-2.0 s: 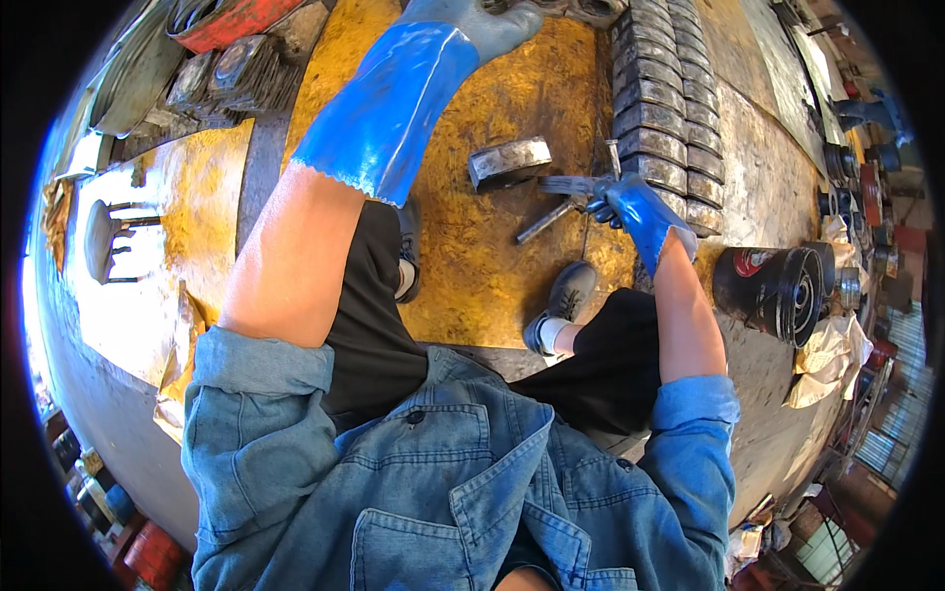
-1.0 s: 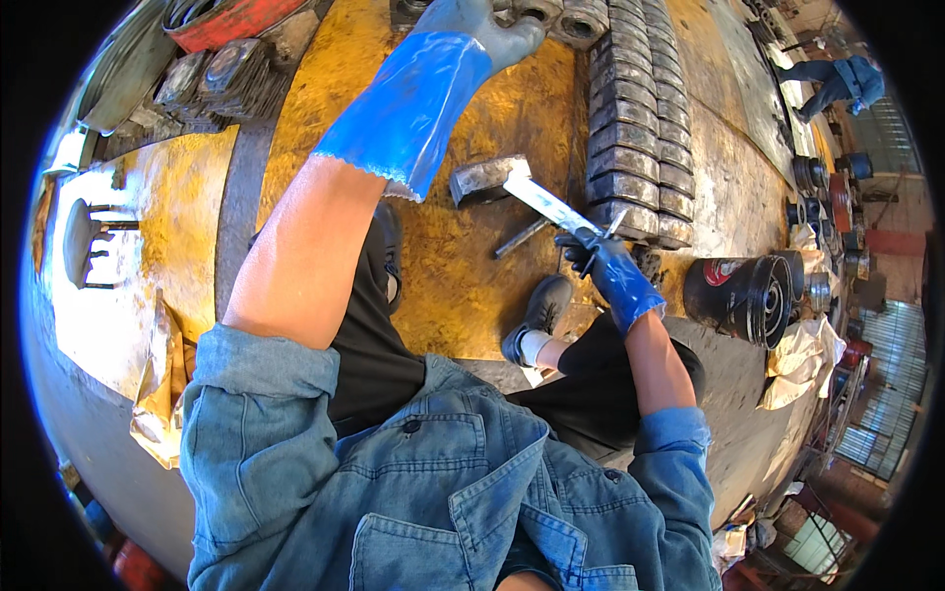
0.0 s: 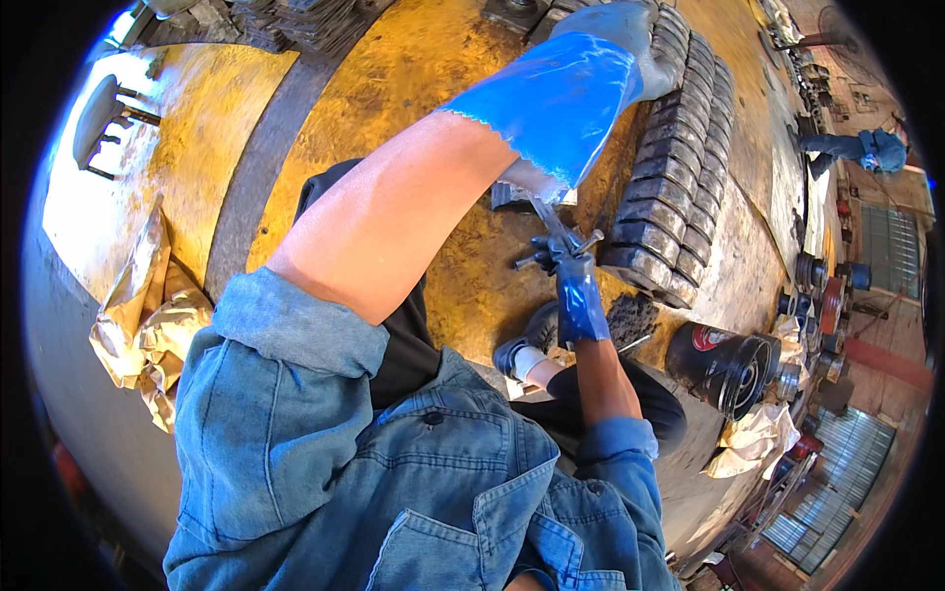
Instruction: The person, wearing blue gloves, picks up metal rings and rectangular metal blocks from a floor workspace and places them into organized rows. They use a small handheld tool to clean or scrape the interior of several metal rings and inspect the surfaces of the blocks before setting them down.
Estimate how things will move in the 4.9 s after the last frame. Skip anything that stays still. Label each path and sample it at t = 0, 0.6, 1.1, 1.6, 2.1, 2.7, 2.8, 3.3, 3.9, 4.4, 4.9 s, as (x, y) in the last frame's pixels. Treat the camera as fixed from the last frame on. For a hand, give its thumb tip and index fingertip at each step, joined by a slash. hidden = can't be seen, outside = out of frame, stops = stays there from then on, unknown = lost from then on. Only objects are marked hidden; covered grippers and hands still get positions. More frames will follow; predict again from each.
flat metal scraper with cross bolt: (552, 225) (502, 213) (498, 218) (538, 243) (550, 242) hidden hidden hidden hidden hidden hidden
rounded metal block with bore: (520, 197) (520, 197) (520, 197) (520, 197) (520, 197) (520, 197) (520, 197) (530, 184) (525, 185) (526, 177) (534, 176)
left hand: (666, 65)/(628, 28) (665, 56)/(628, 23) (640, 50)/(615, 3) (636, 78)/(636, 44) (598, 106)/(588, 71) (540, 162)/(543, 139) (549, 192)/(554, 159) (509, 195)/(521, 158) (504, 189)/(526, 157) (504, 175)/(518, 151) (524, 175)/(545, 146)
right hand: (553, 237)/(544, 236) (503, 245)/(509, 230) (501, 243)/(503, 231) (555, 276)/(549, 263) (554, 267)/(552, 267) (561, 255)/(560, 241) (566, 231)/(566, 221) (558, 225)/(559, 216) (539, 235)/(533, 231) (535, 215)/(534, 209) (551, 242)/(555, 227)

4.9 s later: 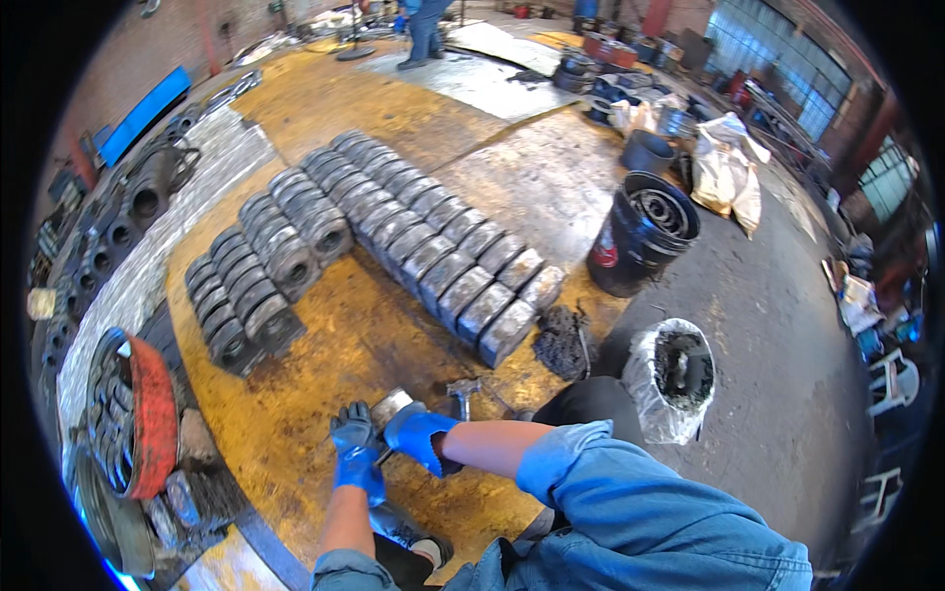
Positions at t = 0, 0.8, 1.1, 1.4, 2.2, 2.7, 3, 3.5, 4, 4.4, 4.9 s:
flat metal scraper with cross bolt: hidden hidden hidden hidden hidden hidden hidden (403, 408) (402, 418) (405, 422) (424, 407)
metal hammer: (464, 399) (464, 399) (464, 399) (464, 399) (464, 399) (464, 399) (464, 399) (467, 399) (469, 398) (468, 393) (489, 383)
rounded metal block with bore: (391, 411) (375, 401) (386, 398) (383, 402) (373, 405) stops
left hand: (384, 426)/(363, 400) (386, 421)/(361, 400) (389, 431)/(358, 397) (388, 433)/(356, 398) (392, 438)/(367, 412) (430, 433)/(407, 407) (417, 450)/(392, 416) (403, 421)/(395, 400) (401, 435)/(400, 417) (402, 435)/(399, 417) (419, 421)/(419, 404)
right hand: (433, 460)/(422, 450) (374, 425)/(372, 418) (403, 422)/(405, 420) (420, 429)/(418, 428) (399, 423)/(397, 418) (420, 421)/(424, 415) (386, 420)/(389, 417) (432, 355)/(434, 364) (469, 437)/(480, 436) (460, 424)/(467, 428) (480, 410)/(482, 412)

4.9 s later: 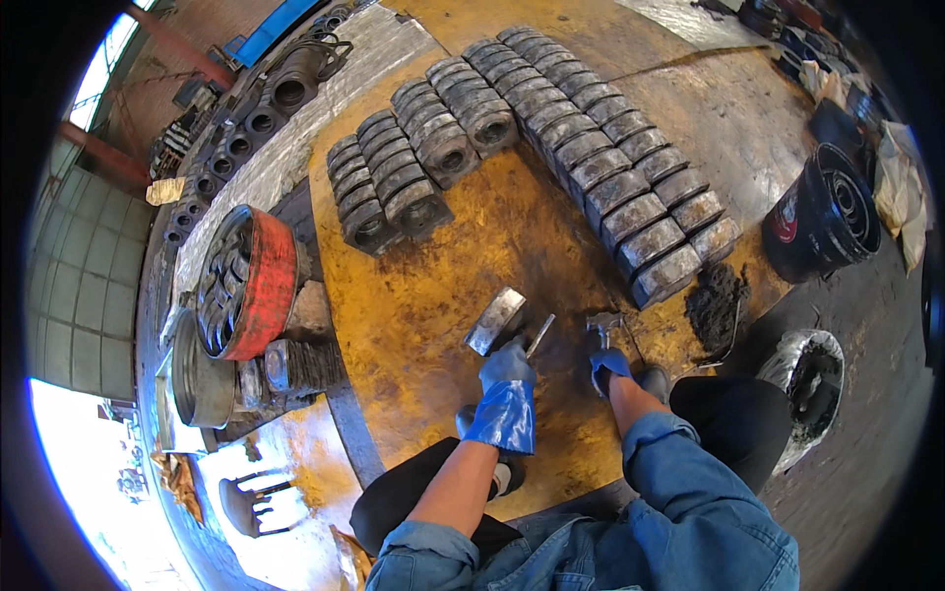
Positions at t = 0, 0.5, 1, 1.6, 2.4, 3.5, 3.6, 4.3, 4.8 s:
flat metal scraper with cross bolt: (530, 344) (519, 342) (525, 348) (522, 354) (534, 361) (533, 364) (527, 367) (524, 364) (518, 370)
metal hammer: (604, 331) (588, 354) (562, 365) (558, 365) (561, 366) (557, 373) (557, 369) (549, 374) (542, 373)
left hand: (520, 358)/(525, 340) (509, 355)/(512, 353) (512, 364)/(515, 362) (507, 366)/(510, 363) (522, 366)/(523, 365) (519, 378)/(520, 367) (515, 381)/(516, 370) stops
right hand: (588, 356)/(589, 358) (586, 365)/(580, 372) (558, 385)/(565, 391) (550, 379)/(553, 381) (562, 379)/(571, 373) (556, 390)/(568, 390) (553, 387)/(561, 382) (549, 387)/(560, 380) (548, 389)/(558, 388)

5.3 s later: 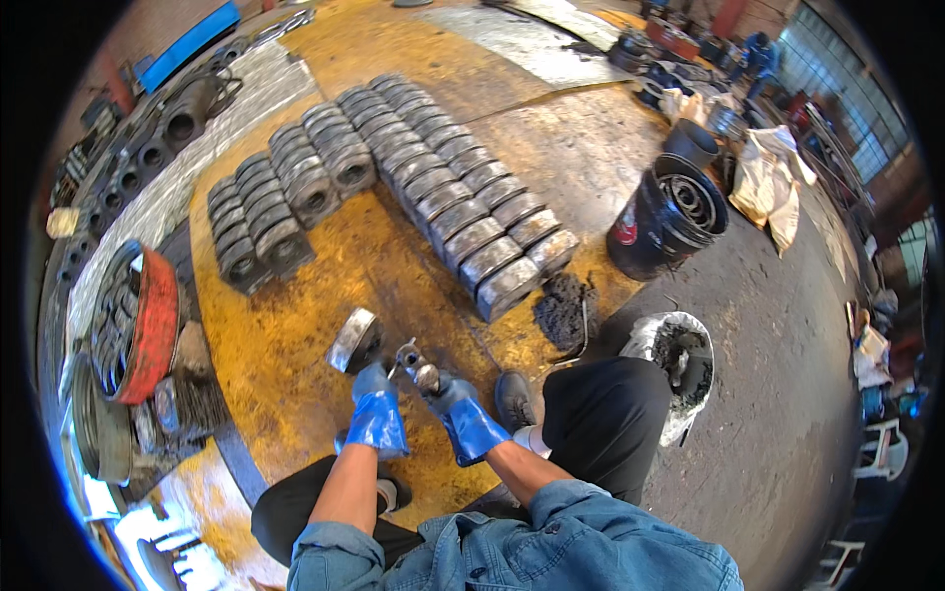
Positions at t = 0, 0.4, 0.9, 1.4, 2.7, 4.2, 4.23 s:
metal hammer: (421, 371) (410, 378) (454, 387) (472, 351) (457, 381) stops
left hand: (391, 379)/(388, 369) (379, 377)/(378, 356) (376, 383)/(381, 359) (375, 384)/(379, 363) (309, 362)/(305, 365) (338, 350)/(345, 337) (332, 349)/(338, 337)
right hand: (423, 388)/(429, 382) (419, 398)/(427, 386) (438, 384)/(440, 388) (450, 364)/(468, 354) (413, 373)/(414, 367) (418, 367)/(416, 368) (418, 367)/(415, 367)

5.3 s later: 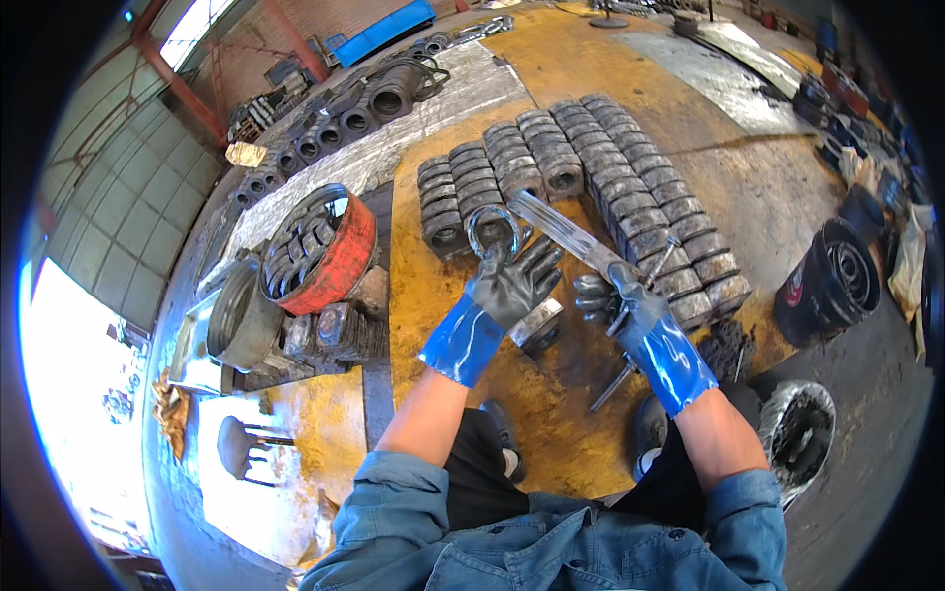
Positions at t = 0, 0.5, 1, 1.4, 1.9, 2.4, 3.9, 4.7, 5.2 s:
flat metal scraper with cross bolt: (573, 238) (550, 266) (555, 272) (563, 272) (561, 291) (574, 307) (571, 266) (554, 303) (559, 291)
greasy metal ring: (493, 232) (493, 232) (494, 240) (495, 248) (503, 294) (513, 315) (513, 273) (511, 294) (508, 289)
left hand: (493, 239)/(530, 228) (502, 237)/(534, 225) (489, 247)/(528, 245) (492, 257)/(526, 266) (496, 295)/(503, 296) (490, 310)/(488, 305) (493, 281)/(498, 286) (503, 303)/(492, 311) (498, 293)/(500, 302)
right hand: (613, 263)/(591, 265) (580, 288)/(558, 287) (586, 291)/(567, 299) (600, 289)/(578, 300) (608, 297)/(590, 314) (601, 303)/(588, 319) (598, 300)/(592, 302) (604, 322)/(589, 305) (624, 326)/(596, 292)

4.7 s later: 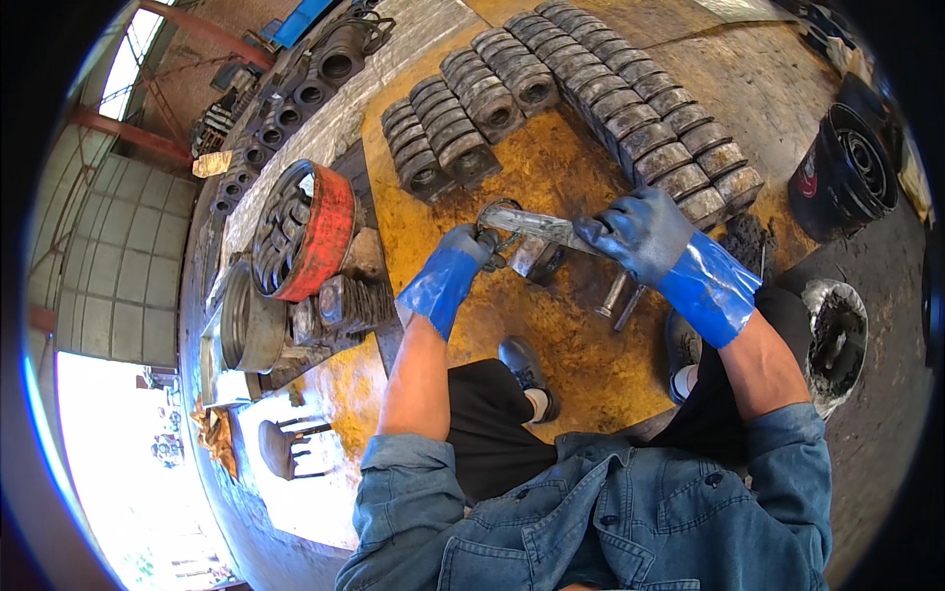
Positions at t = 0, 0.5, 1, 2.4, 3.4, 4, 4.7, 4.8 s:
flat metal scraper with cross bolt: (543, 228) (548, 211) (549, 189) (533, 207) (543, 216) (538, 223) stops
greasy metal ring: (499, 223) (495, 219) (471, 185) (437, 177) (447, 186) stops
left hand: (492, 235)/(483, 247) (485, 226)/(490, 235) (462, 202)/(473, 200) (432, 196)/(447, 178) (449, 197)/(466, 180) (437, 213)/(467, 188) stops
right hand: (607, 238)/(585, 222) (633, 239)/(591, 204) (604, 216)/(589, 209) (566, 245)/(557, 244) (608, 210)/(588, 227) (601, 215)/(587, 241) stops

